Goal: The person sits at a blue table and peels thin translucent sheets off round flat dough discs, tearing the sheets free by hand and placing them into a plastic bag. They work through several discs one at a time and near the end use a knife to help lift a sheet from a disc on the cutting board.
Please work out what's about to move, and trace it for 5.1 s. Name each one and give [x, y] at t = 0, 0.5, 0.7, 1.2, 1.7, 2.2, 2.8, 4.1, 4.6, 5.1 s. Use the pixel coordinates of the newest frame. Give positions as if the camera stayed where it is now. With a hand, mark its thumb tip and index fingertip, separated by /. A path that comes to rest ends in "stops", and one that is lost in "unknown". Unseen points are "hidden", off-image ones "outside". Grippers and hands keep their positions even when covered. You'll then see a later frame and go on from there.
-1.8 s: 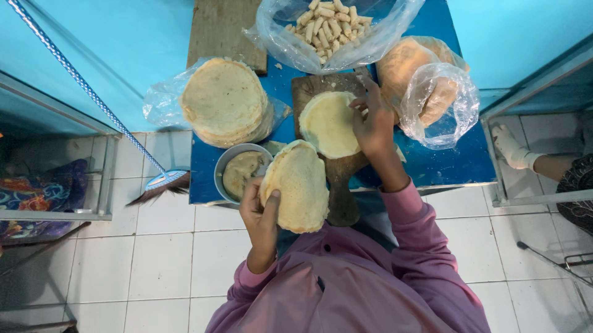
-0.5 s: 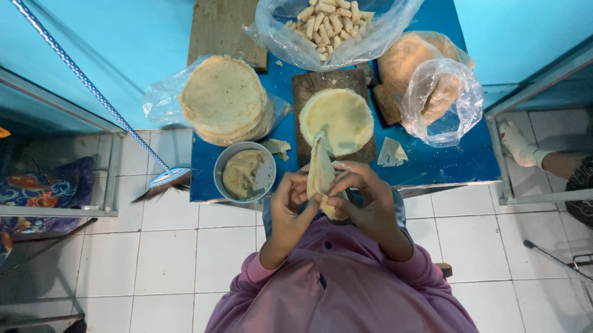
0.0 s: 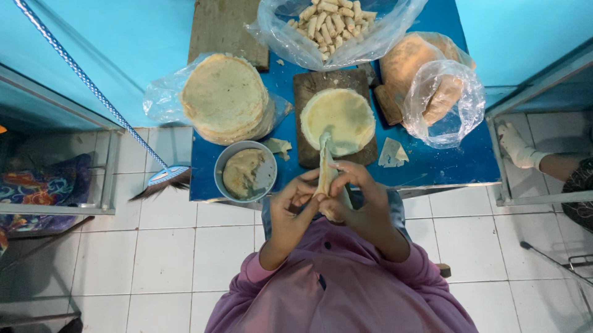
small bunch of round dough wrappers: [330, 179] [309, 178] [309, 182] [288, 178] [210, 193] [228, 194] [315, 186] [316, 181] [307, 187] [238, 209]
thin round dough wrapper: hidden [333, 174] [335, 180] [342, 170] [416, 172] [332, 122] stops
thin round dough wrapper: hidden hidden hidden hidden hidden hidden hidden [339, 175] [343, 181] [396, 166]
left hand: [320, 198]/[317, 194] [294, 191]/[290, 183] [306, 186]/[290, 178] [268, 191]/[251, 185] [196, 220]/[166, 199] [207, 215]/[187, 204] [303, 193]/[293, 179] [309, 180]/[302, 178] [291, 192]/[284, 189] [208, 216]/[202, 198]
right hand: [322, 204]/[336, 166] [340, 173]/[354, 133] [332, 173]/[350, 128] [362, 165]/[386, 119] [405, 159]/[430, 115] [357, 118]/[365, 84] [324, 202]/[334, 174] [354, 168]/[366, 139] [354, 168]/[376, 121] [395, 154]/[421, 111]

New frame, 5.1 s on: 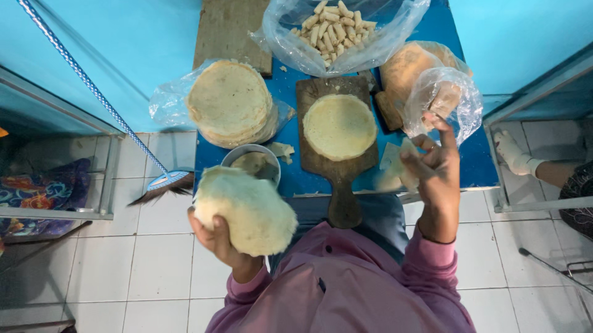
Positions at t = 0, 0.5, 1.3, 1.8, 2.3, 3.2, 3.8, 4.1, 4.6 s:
small bunch of round dough wrappers: [245, 210] [246, 209] [290, 203] [298, 199] [334, 174] [333, 183] [329, 184] [315, 183] [308, 188]
thin round dough wrapper: [400, 168] [334, 125] [338, 125] stops
left hand: [216, 216]/[209, 199] [215, 218]/[215, 210] [270, 205]/[266, 201] [284, 198]/[278, 194] [317, 187]/[321, 178] [325, 197]/[317, 193] [328, 199]/[314, 192] [310, 188]/[295, 167] [301, 184]/[293, 168]
right hand: [399, 156]/[424, 115] [357, 120]/[369, 83] [340, 151]/[334, 128] [342, 155]/[337, 135] [332, 201]/[347, 172] [342, 193]/[356, 161] [326, 197]/[343, 159] [341, 184]/[351, 147] [352, 177]/[366, 138]

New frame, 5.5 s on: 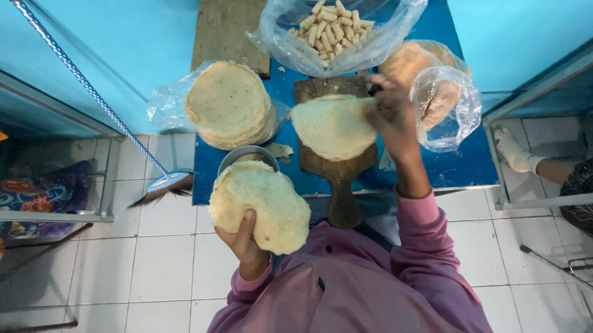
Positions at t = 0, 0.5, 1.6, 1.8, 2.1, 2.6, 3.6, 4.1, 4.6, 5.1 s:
small bunch of round dough wrappers: [259, 206] [271, 205] [328, 188] [327, 186] [323, 186] [302, 185] [258, 190] [293, 187] [329, 177] [331, 180]
thin round dough wrapper: hidden hidden hidden hidden [340, 182] [353, 176] [335, 127] [340, 127] stops
left hand: [250, 212]/[233, 189] [264, 208]/[248, 187] [324, 201]/[316, 193] [325, 192]/[315, 189] [318, 191]/[312, 189] [279, 193]/[275, 177] [231, 209]/[223, 199] [267, 195]/[267, 185] [309, 193]/[315, 195] [315, 189]/[319, 186]
right hand: [367, 112]/[374, 79] [364, 121]/[376, 81] [327, 194]/[342, 159] [330, 194]/[343, 171] [345, 189]/[358, 154] [361, 175]/[379, 141] [351, 125]/[360, 89] [352, 125]/[378, 88] [315, 214]/[338, 175] [326, 206]/[338, 163]

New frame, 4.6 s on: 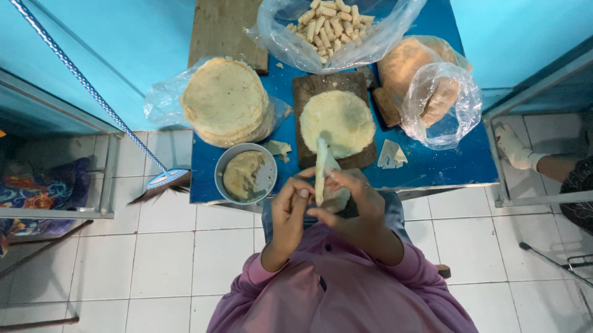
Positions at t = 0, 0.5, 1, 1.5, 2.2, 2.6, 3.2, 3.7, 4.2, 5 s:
small bunch of round dough wrappers: [324, 176] [327, 178] [329, 183] [332, 182] [328, 187] [328, 186] [332, 190] [319, 193] [285, 192] [262, 208]
thin round dough wrapper: hidden hidden hidden hidden hidden hidden hidden [338, 189] [368, 164] [331, 125]
left hand: [304, 191]/[311, 194] [311, 187]/[315, 184] [313, 188]/[314, 191] [322, 190]/[318, 184] [314, 193]/[312, 193] [318, 196]/[316, 193] [315, 199]/[314, 195] [312, 188]/[300, 170] [254, 192]/[247, 181] [247, 202]/[239, 194]
right hand: [310, 213]/[333, 174] [321, 205]/[334, 161] [333, 193]/[345, 158] [333, 188]/[348, 151] [330, 193]/[345, 156] [328, 199]/[341, 152] [330, 194]/[343, 146] [335, 181]/[350, 141] [396, 161]/[419, 123] [356, 120]/[363, 79]

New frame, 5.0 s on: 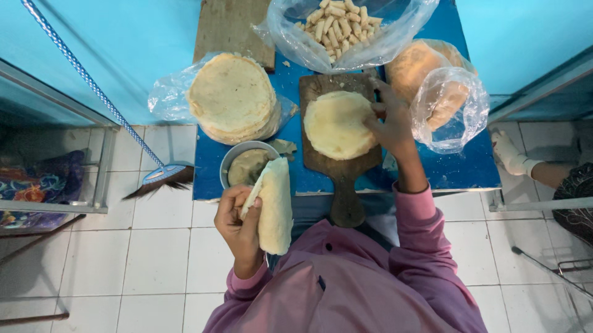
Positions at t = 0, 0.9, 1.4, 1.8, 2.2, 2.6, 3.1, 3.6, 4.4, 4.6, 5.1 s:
small bunch of round dough wrappers: [272, 205] [280, 203] [292, 202] [322, 185] [323, 184] [319, 195] [327, 196] [318, 209] [264, 196] [225, 206] [215, 214]
thin round dough wrapper: hidden hidden hidden hidden hidden hidden hidden hidden [347, 190] [380, 183] [341, 128]
left hand: [258, 199]/[249, 190] [265, 197]/[256, 187] [280, 195]/[272, 182] [309, 186]/[306, 181] [323, 192]/[321, 192] [316, 192]/[314, 192] [312, 199]/[309, 185] [301, 204]/[311, 196] [233, 192]/[235, 174] [209, 199]/[205, 190] [202, 207]/[209, 197]
right hand: [365, 121]/[374, 80] [346, 143]/[347, 113] [341, 148]/[338, 124] [322, 211]/[338, 175] [329, 198]/[344, 176] [334, 205]/[344, 186] [348, 181]/[363, 160] [322, 207]/[327, 159] [376, 189]/[386, 143] [403, 183]/[415, 135] [372, 116]/[380, 80]

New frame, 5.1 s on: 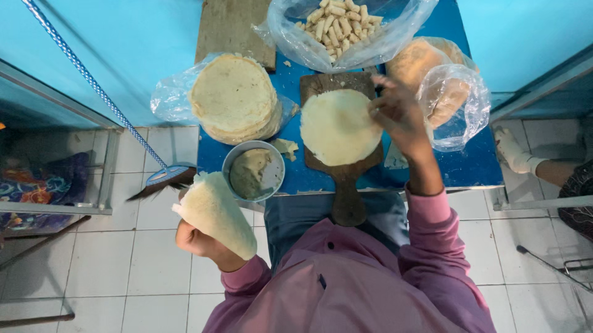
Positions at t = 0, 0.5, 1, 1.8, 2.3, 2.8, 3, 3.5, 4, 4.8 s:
small bunch of round dough wrappers: [217, 213] [256, 215] [313, 213] [323, 192] [324, 190] [337, 184] [333, 186] [349, 195] [346, 195] [266, 196]
thin round dough wrapper: hidden hidden hidden hidden hidden hidden hidden hidden [359, 196] [381, 189]
left hand: [204, 206]/[210, 196] [246, 214]/[246, 201] [301, 215]/[302, 202] [310, 189]/[310, 178] [329, 197]/[326, 198] [330, 189]/[329, 188] [326, 189]/[325, 188] [331, 202]/[330, 200] [345, 198]/[343, 182] [251, 189]/[244, 167]
right hand: [372, 115]/[379, 78] [374, 99]/[377, 70] [343, 99]/[338, 86] [320, 195]/[329, 167] [332, 207]/[350, 182] [360, 183]/[369, 155] [366, 182]/[373, 152] [361, 192]/[369, 160] [363, 191]/[383, 156] [408, 173]/[432, 132]

